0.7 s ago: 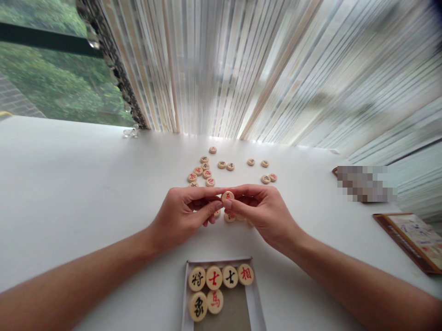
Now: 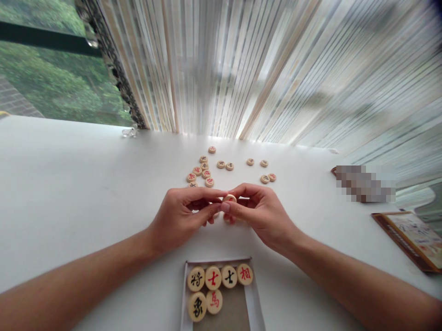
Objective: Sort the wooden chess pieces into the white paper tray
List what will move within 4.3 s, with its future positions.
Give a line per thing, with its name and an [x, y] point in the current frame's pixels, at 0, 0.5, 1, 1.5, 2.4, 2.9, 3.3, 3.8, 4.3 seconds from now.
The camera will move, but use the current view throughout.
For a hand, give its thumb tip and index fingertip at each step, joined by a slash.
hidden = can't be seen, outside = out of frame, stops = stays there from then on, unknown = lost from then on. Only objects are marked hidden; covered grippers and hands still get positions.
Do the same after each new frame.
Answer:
left hand: [224, 206]/[230, 197] [224, 212]/[236, 196] [225, 210]/[232, 196] [222, 202]/[222, 194] [226, 209]/[228, 188] [226, 212]/[232, 201] [226, 209]/[228, 195] [226, 213]/[232, 199] [226, 207]/[227, 195]
right hand: [219, 212]/[226, 204] [219, 205]/[215, 215] [220, 205]/[217, 217] [223, 208]/[224, 193] [223, 198]/[223, 210] [219, 205]/[228, 214] [220, 208]/[225, 209] [219, 208]/[228, 214] [217, 212]/[221, 206]

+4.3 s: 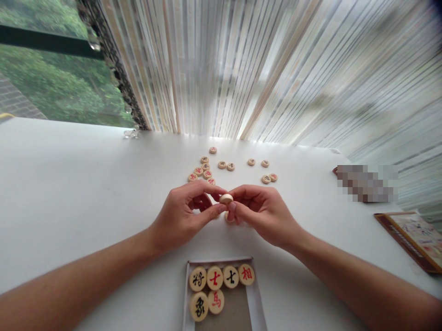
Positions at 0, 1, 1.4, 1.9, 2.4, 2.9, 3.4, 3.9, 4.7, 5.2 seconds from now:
wooden chess piece with red horse character: [226, 200] [231, 244] [225, 326] [218, 313] [217, 308] [217, 306] stops
left hand: [228, 207]/[228, 196] [213, 202]/[221, 195] [214, 204]/[222, 197] [213, 205]/[223, 199] [214, 205]/[224, 199] [214, 205]/[224, 200] [215, 205]/[225, 200] [215, 206]/[223, 199] [214, 198]/[220, 197] [213, 193]/[219, 195]
right hand: [219, 212]/[223, 206] [237, 255]/[237, 249] [229, 326]/[231, 330] [225, 315]/outside [220, 313]/outside [219, 311]/[232, 329] [220, 313]/outside [248, 216]/[256, 229] [266, 177]/[284, 199] [280, 156]/[298, 182]

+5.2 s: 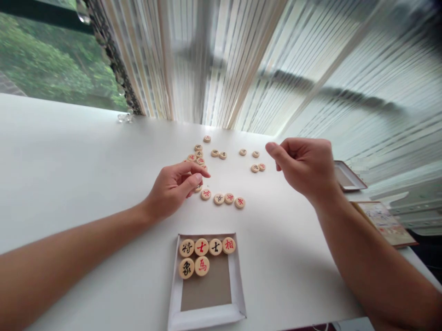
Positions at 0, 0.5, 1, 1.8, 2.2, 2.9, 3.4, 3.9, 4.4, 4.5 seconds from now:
wooden chess piece with black horse character: [243, 152] [243, 152] [243, 152] [243, 153] [242, 161] [242, 164] [243, 162] [236, 167] [217, 194] [215, 191]
left hand: [202, 176]/[208, 178] [200, 173]/[204, 174] [199, 171]/[203, 172] [202, 174]/[206, 174] [203, 175]/[206, 174] [202, 174]/[205, 175] [185, 162]/[190, 165] [190, 169]/[196, 175] [215, 195]/[209, 201] [213, 192]/[209, 198]
right hand: [264, 144]/[279, 168] [272, 140]/[276, 151] [266, 148]/[267, 155] [244, 165]/[242, 152] [243, 166]/[241, 163] [242, 166]/[238, 162] [242, 165]/[239, 160] [232, 167]/[232, 163] [215, 196]/[216, 185] [215, 192]/[215, 186]

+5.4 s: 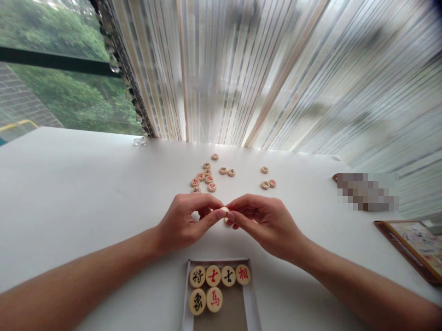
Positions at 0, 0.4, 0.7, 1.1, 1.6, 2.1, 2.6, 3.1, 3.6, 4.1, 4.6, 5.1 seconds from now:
wooden chess piece with black horse character: [225, 212] [226, 213] [225, 208] [229, 215] [228, 213] [231, 220] [227, 215] [226, 212] [227, 208] [227, 208] [228, 210] [228, 212]
left hand: [225, 212]/[225, 217] [226, 216]/[230, 214] [223, 213]/[232, 199] [230, 225]/[242, 208] [229, 219]/[240, 207] [223, 222]/[243, 215] [227, 218]/[239, 208] [224, 212]/[232, 200] [228, 216]/[228, 203] [226, 215]/[226, 200] [227, 215]/[229, 203] [232, 224]/[235, 206]
right hand: [223, 220]/[223, 216] [223, 219]/[224, 215] [227, 213]/[225, 214] [224, 230]/[229, 220] [224, 222]/[230, 222] [220, 231]/[234, 226] [222, 226]/[227, 223] [222, 231]/[228, 210] [223, 223]/[228, 207] [225, 218]/[227, 205] [225, 219]/[226, 209] [229, 210]/[232, 228]

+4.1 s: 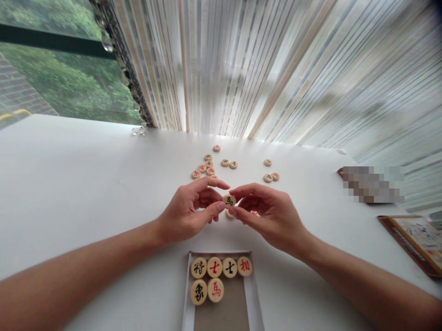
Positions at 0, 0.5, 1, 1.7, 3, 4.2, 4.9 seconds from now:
wooden chess piece with black horse character: [229, 200] [230, 202] [231, 205] [231, 205] [233, 210] [236, 217] [238, 309]
left hand: [229, 207]/[228, 192] [229, 207]/[231, 195] [234, 217]/[238, 199] [234, 215]/[238, 202] [232, 217]/[238, 206] [227, 213]/[233, 211] [221, 209]/[231, 208]
right hand: [227, 211]/[229, 198] [227, 212]/[228, 201] [232, 202]/[234, 221] [233, 202]/[236, 224] [227, 216]/[237, 227] [231, 229]/[234, 219] [242, 319]/[238, 312]

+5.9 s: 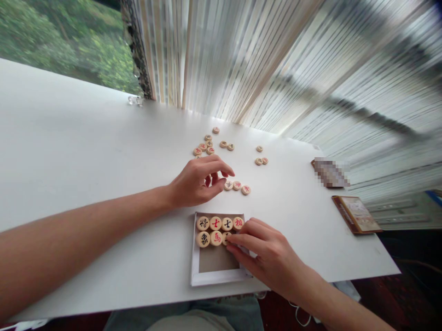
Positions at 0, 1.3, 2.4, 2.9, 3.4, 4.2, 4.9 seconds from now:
wooden chess piece with black horse character: [231, 147] [230, 147] [236, 181] [236, 182] [237, 184] [237, 181] [238, 188]
left hand: [222, 179]/[232, 179] [215, 161]/[219, 163] [239, 184]/[236, 187] [240, 183]/[238, 184] [241, 186]/[242, 184] [240, 189]/[237, 179] [240, 196]/[246, 190]
right hand: [231, 243]/[226, 244] [228, 149]/[229, 148] [235, 191]/[237, 180] [239, 185]/[239, 181] [239, 183]/[239, 181] [238, 188]/[237, 177] [237, 187]/[240, 190]

